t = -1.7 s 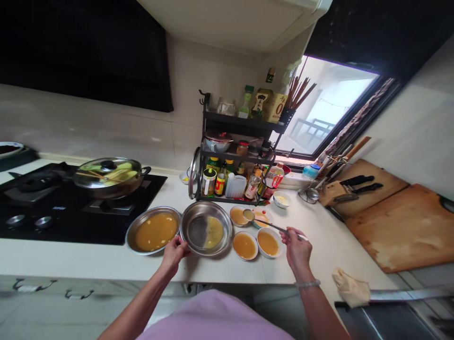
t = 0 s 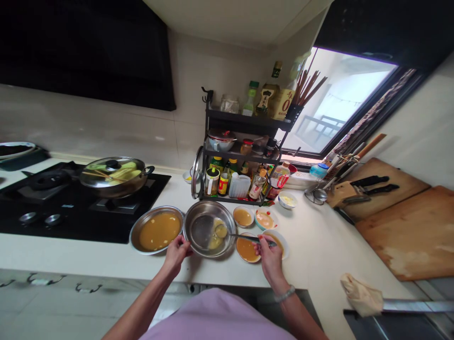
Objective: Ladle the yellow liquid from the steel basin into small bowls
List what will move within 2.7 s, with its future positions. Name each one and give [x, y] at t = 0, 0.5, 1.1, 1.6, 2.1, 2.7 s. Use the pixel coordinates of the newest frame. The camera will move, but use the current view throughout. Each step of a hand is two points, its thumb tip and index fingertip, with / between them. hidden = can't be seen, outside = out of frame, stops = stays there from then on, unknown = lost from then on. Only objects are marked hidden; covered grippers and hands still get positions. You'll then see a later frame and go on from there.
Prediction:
small metal ladle: [242, 237] [274, 225] [285, 222] [238, 239] [237, 238] [252, 231]
right hand: [260, 235]/[259, 236] [294, 228]/[295, 230] [293, 237]/[288, 233] [251, 243]/[246, 241] [250, 238]/[247, 236] [273, 232]/[272, 233]

